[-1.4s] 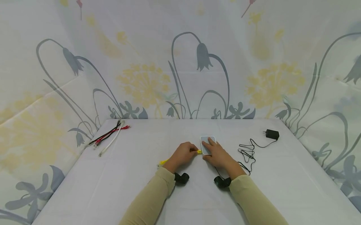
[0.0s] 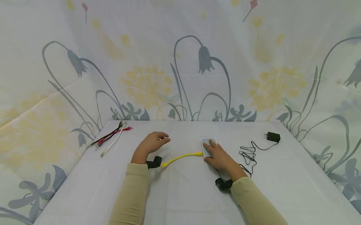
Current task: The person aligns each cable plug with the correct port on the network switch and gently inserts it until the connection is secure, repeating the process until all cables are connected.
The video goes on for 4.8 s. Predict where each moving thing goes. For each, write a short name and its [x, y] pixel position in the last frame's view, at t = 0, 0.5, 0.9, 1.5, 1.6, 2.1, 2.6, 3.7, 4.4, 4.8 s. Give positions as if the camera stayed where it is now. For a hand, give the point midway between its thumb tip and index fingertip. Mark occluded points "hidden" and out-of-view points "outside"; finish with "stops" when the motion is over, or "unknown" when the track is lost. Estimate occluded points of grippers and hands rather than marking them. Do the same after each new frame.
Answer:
white ethernet cable: [116, 141] [116, 141] [116, 141] [116, 141] [116, 141] [117, 139] [116, 140] [122, 140] [126, 136] [131, 136]
left hand: [171, 138] [149, 134] [131, 133] [120, 136] [119, 136] [118, 138] [116, 140] [119, 147] [132, 142] [140, 139]

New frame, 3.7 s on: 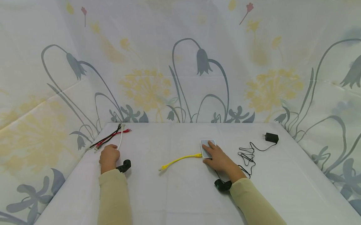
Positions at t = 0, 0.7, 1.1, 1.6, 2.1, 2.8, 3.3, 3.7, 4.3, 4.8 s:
white ethernet cable: [121, 141] [125, 137] [130, 138] [138, 137] [148, 140] [145, 149] [148, 149] [152, 149] [159, 147] [161, 146]
left hand: [118, 149] [131, 144] [139, 141] [147, 137] [156, 141] [162, 145] [166, 143] [169, 141] [175, 142] [176, 143]

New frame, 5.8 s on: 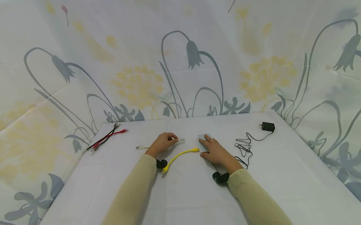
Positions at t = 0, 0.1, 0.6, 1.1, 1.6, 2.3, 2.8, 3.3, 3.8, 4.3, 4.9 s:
white ethernet cable: [161, 145] [161, 145] [165, 147] [167, 147] [170, 149] [171, 150] stops
left hand: [180, 140] [181, 140] [184, 142] [187, 144] [190, 145] [191, 146] stops

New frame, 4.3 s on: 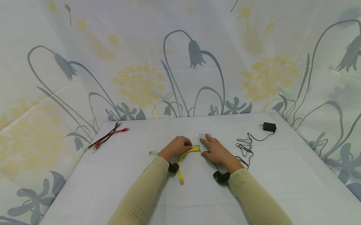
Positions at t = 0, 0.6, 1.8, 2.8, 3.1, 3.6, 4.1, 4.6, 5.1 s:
left hand: [194, 147] [194, 147] [195, 146] [186, 148] [181, 149] [172, 150] [162, 149] [149, 146] [136, 142]

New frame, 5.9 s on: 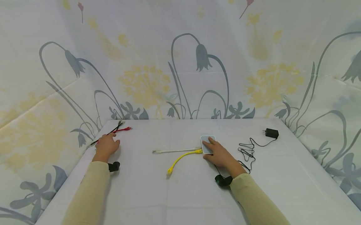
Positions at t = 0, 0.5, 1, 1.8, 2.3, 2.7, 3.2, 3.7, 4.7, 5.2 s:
red ethernet cable: [114, 132] [114, 132] [113, 133] [113, 133] [114, 131] [115, 128] [120, 127] [124, 131] [135, 132] [140, 135]
left hand: [119, 137] [107, 140] [103, 144] [105, 145] [106, 142] [108, 135] [119, 133] [130, 136] [141, 137] [149, 138]

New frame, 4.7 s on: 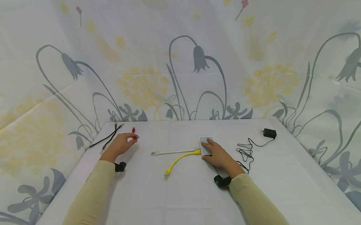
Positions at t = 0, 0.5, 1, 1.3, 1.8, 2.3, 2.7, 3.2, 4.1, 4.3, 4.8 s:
red ethernet cable: [134, 134] [138, 136] [145, 138] [149, 140] [154, 141] [158, 142] [162, 143] [164, 142] [171, 141] [173, 141] [176, 142]
left hand: [140, 139] [148, 139] [157, 141] [160, 142] [167, 143] [172, 144] [176, 145] [179, 145] [187, 144] [188, 144] [192, 144]

